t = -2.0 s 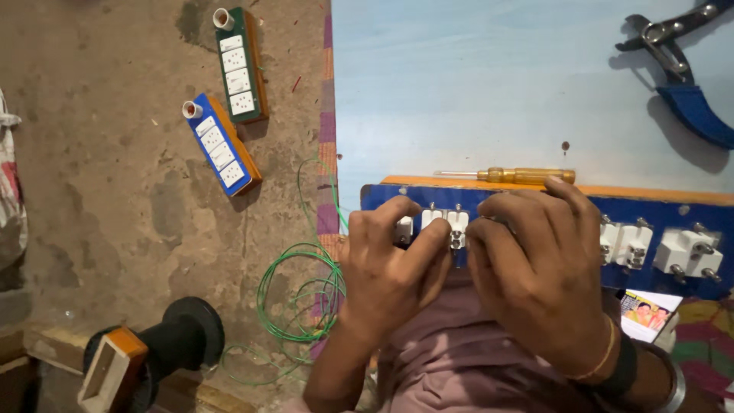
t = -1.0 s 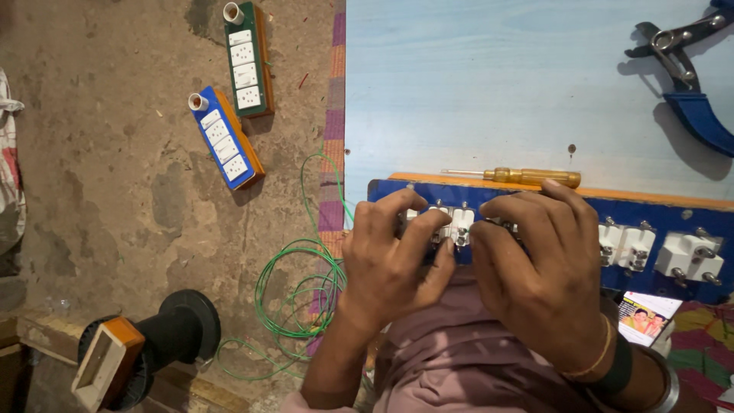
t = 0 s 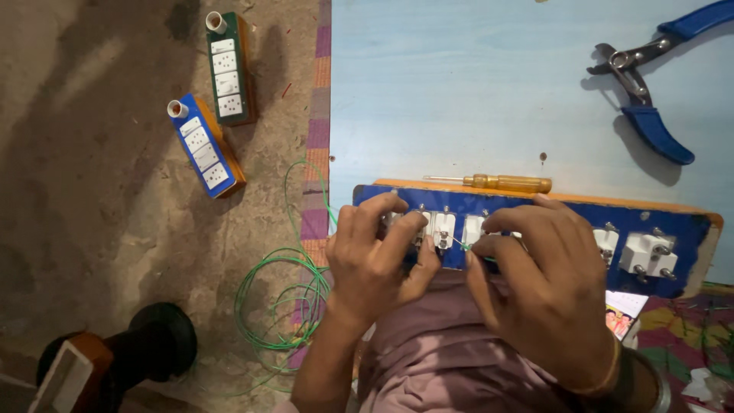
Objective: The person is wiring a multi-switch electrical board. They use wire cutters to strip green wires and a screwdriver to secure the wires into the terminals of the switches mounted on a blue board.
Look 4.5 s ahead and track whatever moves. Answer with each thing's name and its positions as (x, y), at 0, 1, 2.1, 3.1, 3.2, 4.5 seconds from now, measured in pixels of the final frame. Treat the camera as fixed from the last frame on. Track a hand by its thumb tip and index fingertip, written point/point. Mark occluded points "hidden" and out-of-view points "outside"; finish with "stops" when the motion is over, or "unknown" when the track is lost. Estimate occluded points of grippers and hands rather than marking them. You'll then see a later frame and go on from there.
short green wire piece: (469, 248) hidden hidden hidden (573, 250) hidden
long coiled green wire: (284, 294) (269, 327) (282, 303) (276, 305) (276, 306) (284, 298)
left hand: (426, 236)/(418, 218) (484, 310)/(482, 299) (453, 299)/(457, 299) (447, 295)/(452, 301) (443, 302)/(445, 301) (452, 315)/(454, 321)
right hand: (475, 253)/(487, 248) (499, 312)/(511, 291) (484, 319)/(485, 309) (476, 311)/(483, 308) (478, 308)/(487, 309) (476, 325)/(482, 317)

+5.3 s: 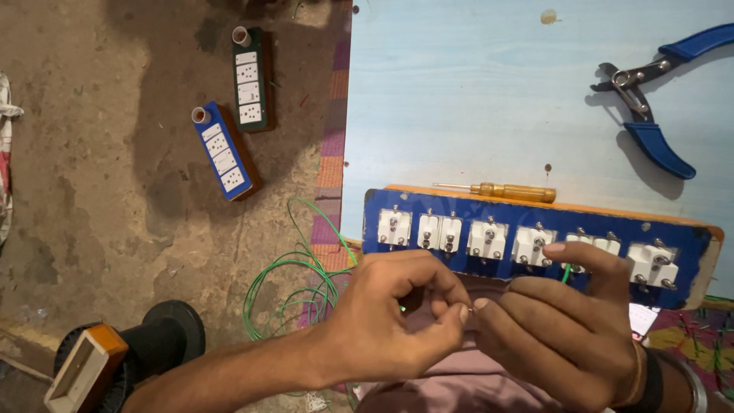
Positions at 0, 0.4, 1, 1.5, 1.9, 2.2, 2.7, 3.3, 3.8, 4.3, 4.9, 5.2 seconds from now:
short green wire piece: (565, 276) (544, 271) (517, 265) (497, 260) (492, 253) (492, 251) (495, 249) (491, 247) hidden hidden (483, 235) (481, 236)
long coiled green wire: (294, 291) (292, 288) (289, 289) (294, 276) (303, 269) (309, 264) (329, 255) (340, 257) (341, 257) (339, 258) (339, 251) (330, 249)
left hand: (458, 315)/(456, 308) (449, 310)/(460, 297) (440, 301)/(446, 287) (422, 253)/(423, 246) (416, 241)/(415, 228) (417, 243)/(416, 228) (467, 244)/(463, 228) (467, 235)/(440, 246) (472, 244)/(468, 235) (472, 251)/(471, 231) (474, 244)/(474, 224) (449, 238)/(450, 221)
right hand: (463, 331)/(481, 313) (471, 318)/(483, 315) (478, 311)/(485, 301) (497, 269)/(509, 259) (493, 261)/(505, 255) (492, 259)/(505, 252) (494, 260)/(509, 247) (496, 258)/(508, 245) (495, 258)/(507, 243) (490, 257)/(500, 238) stops

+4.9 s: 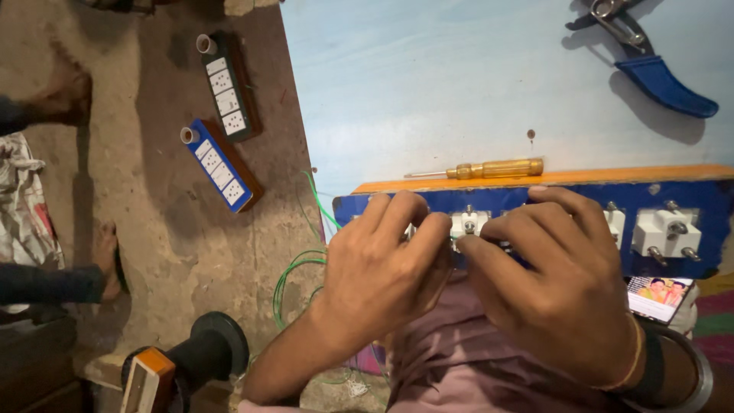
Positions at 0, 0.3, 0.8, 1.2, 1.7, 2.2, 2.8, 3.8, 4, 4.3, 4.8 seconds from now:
short green wire piece: (454, 239) (452, 241) (449, 243) (448, 241) (441, 240) (431, 239) stops
long coiled green wire: (300, 287) (291, 286) (291, 291) (290, 294) (284, 301) (280, 312) (268, 328) (270, 346) (295, 367) (289, 362) (295, 364)
left hand: (446, 249)/(440, 230) (418, 248)/(414, 231) (420, 254)/(410, 237) (417, 252)/(408, 236) (416, 255)/(413, 232) (389, 254)/(374, 247) (388, 258)/(381, 244) (386, 264)/(389, 244) (376, 267)/(392, 245) (380, 264)/(394, 240) (383, 262)/(389, 244)
right hand: (469, 258)/(466, 241) (468, 258)/(467, 241) (467, 261)/(465, 245) (470, 260)/(463, 238) (451, 252)/(453, 238) (438, 246)/(447, 236) (440, 248)/(446, 242) (443, 250)/(441, 244) stops

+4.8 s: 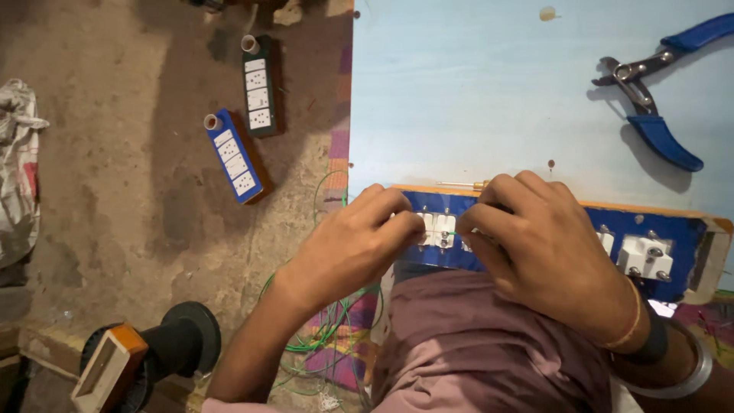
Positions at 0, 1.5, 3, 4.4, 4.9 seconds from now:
yellow-handled screwdriver: (479, 186) (479, 186) (533, 248) (429, 250) (452, 242)
short green wire piece: (453, 233) (511, 229) stops
long coiled green wire: (310, 319) (249, 316) (246, 292) stops
left hand: (408, 241)/(417, 224) (417, 316)/(429, 278) (422, 239)/(435, 229) (428, 237)/(439, 224) (432, 234)/(439, 222)
right hand: (468, 238)/(469, 234) (448, 347)/(456, 290) (628, 284)/(579, 247) (499, 297)/(497, 241) (552, 305)/(526, 241)

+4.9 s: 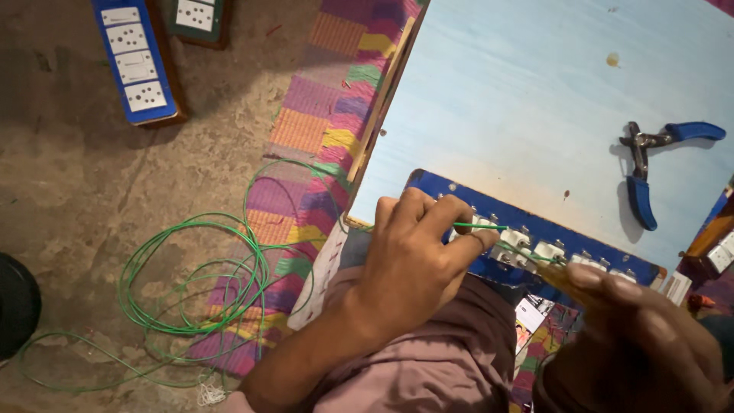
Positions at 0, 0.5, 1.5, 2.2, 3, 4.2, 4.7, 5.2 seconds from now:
yellow-handled screwdriver: (559, 276) (542, 278) (554, 288) (536, 273) (569, 296) (525, 266) (562, 285) (536, 269)
long coiled green wire: (200, 275) (204, 272) (197, 278) (198, 286) (192, 295) (197, 286) (190, 306) (191, 292)
left hand: (477, 249)/(493, 240) (478, 246)/(495, 237) (472, 251)/(496, 244) (467, 252)/(496, 242) (477, 251)/(490, 235) (475, 248)/(487, 236) (468, 262)/(477, 242) (467, 252)/(468, 234)
right hand: (619, 348)/(608, 286) (615, 332)/(583, 282) (571, 315)/(614, 280) (538, 334)/(566, 284) (577, 295)/(618, 273) (548, 298)/(565, 280) (611, 293)/(641, 283) (571, 279)/(613, 259)

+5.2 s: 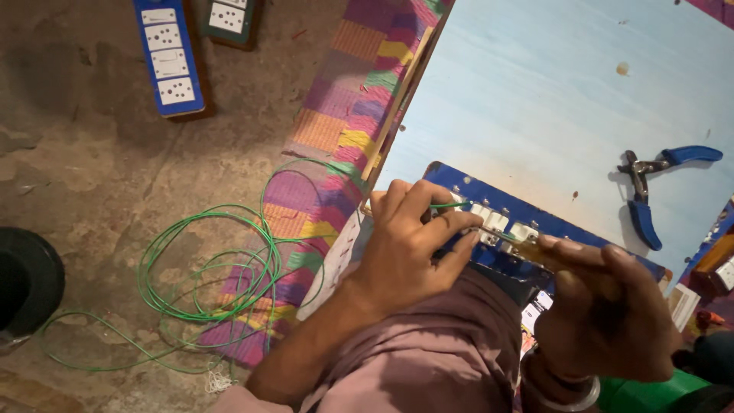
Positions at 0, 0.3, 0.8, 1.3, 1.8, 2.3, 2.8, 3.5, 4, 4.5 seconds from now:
yellow-handled screwdriver: (541, 255) (543, 252) (526, 249) (526, 249) (518, 245) (527, 250) (519, 252) hidden hidden (526, 363)
long coiled green wire: (216, 266) (217, 266) (214, 264) (213, 262) (209, 264) (206, 268) (210, 268) (290, 263) (336, 289) (312, 293)
left hand: (475, 240)/(477, 222) (474, 239)/(475, 223) (475, 239)/(477, 223) (474, 239)/(476, 223) (477, 241)/(476, 223) (482, 234)/(468, 227) (480, 230)/(465, 227) (467, 249)/(462, 230) (472, 270)/(462, 247) (509, 394)/(495, 376)
right hand: (574, 265)/(614, 244) (576, 274)/(626, 248) (574, 284)/(611, 245) (566, 281)/(587, 246) (547, 269)/(566, 248) (511, 260)/(545, 236) (527, 267)/(547, 255) (520, 286)/(534, 289) (614, 361)/(631, 325) (521, 354)/(528, 339)

